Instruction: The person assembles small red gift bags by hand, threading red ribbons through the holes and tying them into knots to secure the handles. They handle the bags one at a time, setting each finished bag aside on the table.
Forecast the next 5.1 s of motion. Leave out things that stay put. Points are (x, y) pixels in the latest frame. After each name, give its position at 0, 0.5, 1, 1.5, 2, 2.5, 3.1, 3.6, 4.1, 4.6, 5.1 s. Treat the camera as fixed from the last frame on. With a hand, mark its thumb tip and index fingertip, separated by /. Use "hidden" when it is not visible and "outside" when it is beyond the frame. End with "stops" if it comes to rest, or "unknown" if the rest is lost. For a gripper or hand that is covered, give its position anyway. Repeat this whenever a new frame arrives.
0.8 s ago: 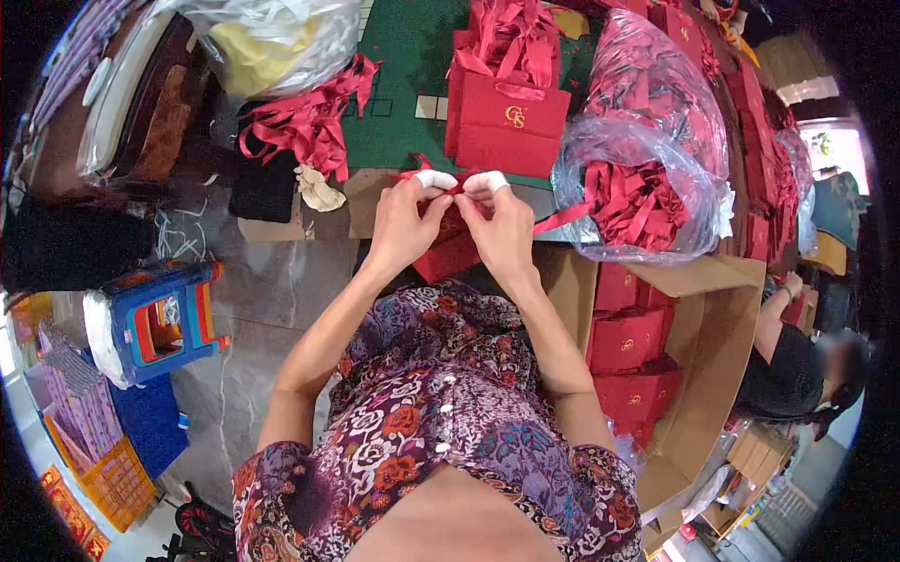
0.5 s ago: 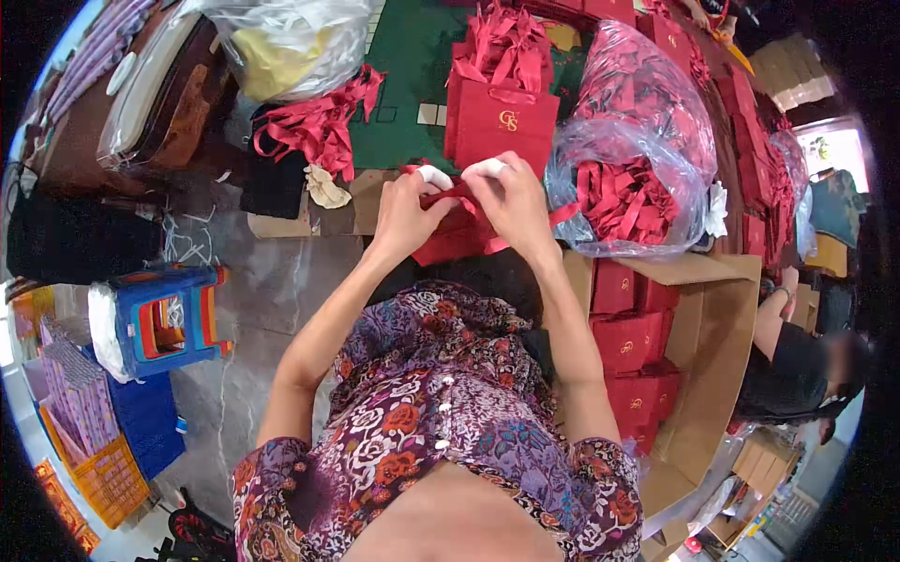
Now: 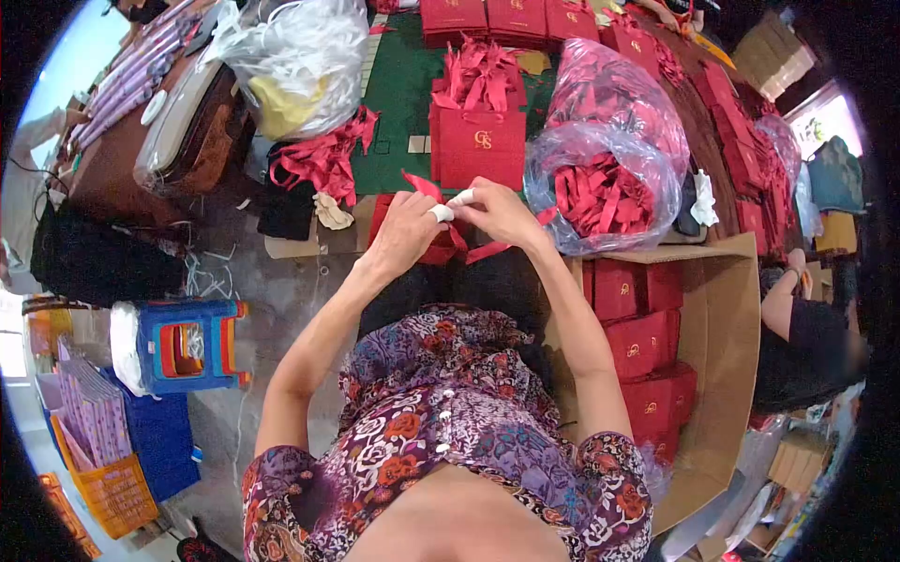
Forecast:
small red gift bag: (426, 237) (432, 238) (422, 206) (420, 210) (399, 207) (399, 207) (397, 220) (396, 224) (406, 224) (403, 219) (414, 228)
red ribbon: (487, 251) (489, 255) (487, 220) (467, 216) (445, 214) (418, 189) (417, 197) (413, 204) (408, 210) (404, 205) (434, 238)
left hand: (441, 230)/(445, 217) (447, 220)/(446, 205) (433, 181)/(426, 171) (415, 194)/(412, 185) (435, 235)/(450, 244) (407, 231)/(393, 213) (381, 199)/(380, 177) (384, 196)/(382, 190) (388, 196)/(386, 198) (400, 209)/(390, 201) (408, 212)/(401, 201)
right hand: (455, 212)/(452, 207) (449, 205)/(450, 206) (474, 145)/(468, 146) (492, 211)/(498, 209) (458, 187)/(460, 196) (428, 209)/(429, 192) (406, 198)/(410, 197) (398, 203)/(403, 196) (398, 209)/(402, 202) (415, 187)/(413, 178) (414, 204)/(416, 208)

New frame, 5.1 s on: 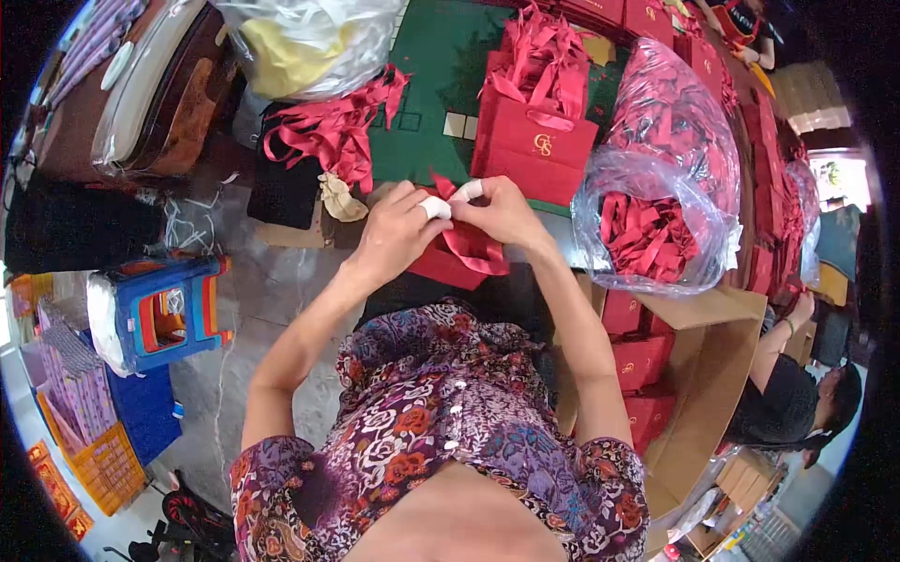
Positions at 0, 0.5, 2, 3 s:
small red gift bag: (451, 250) (459, 253) (485, 227) (538, 154)
red ribbon: (471, 260) (477, 259) (497, 252) (538, 124)
left hand: (445, 226)/(440, 214) (450, 195)/(438, 192) (456, 207)/(451, 179) (499, 150)/(487, 127)
right hand: (450, 210)/(449, 212) (497, 158)/(490, 157) (517, 178)/(511, 176) (560, 187)/(601, 166)

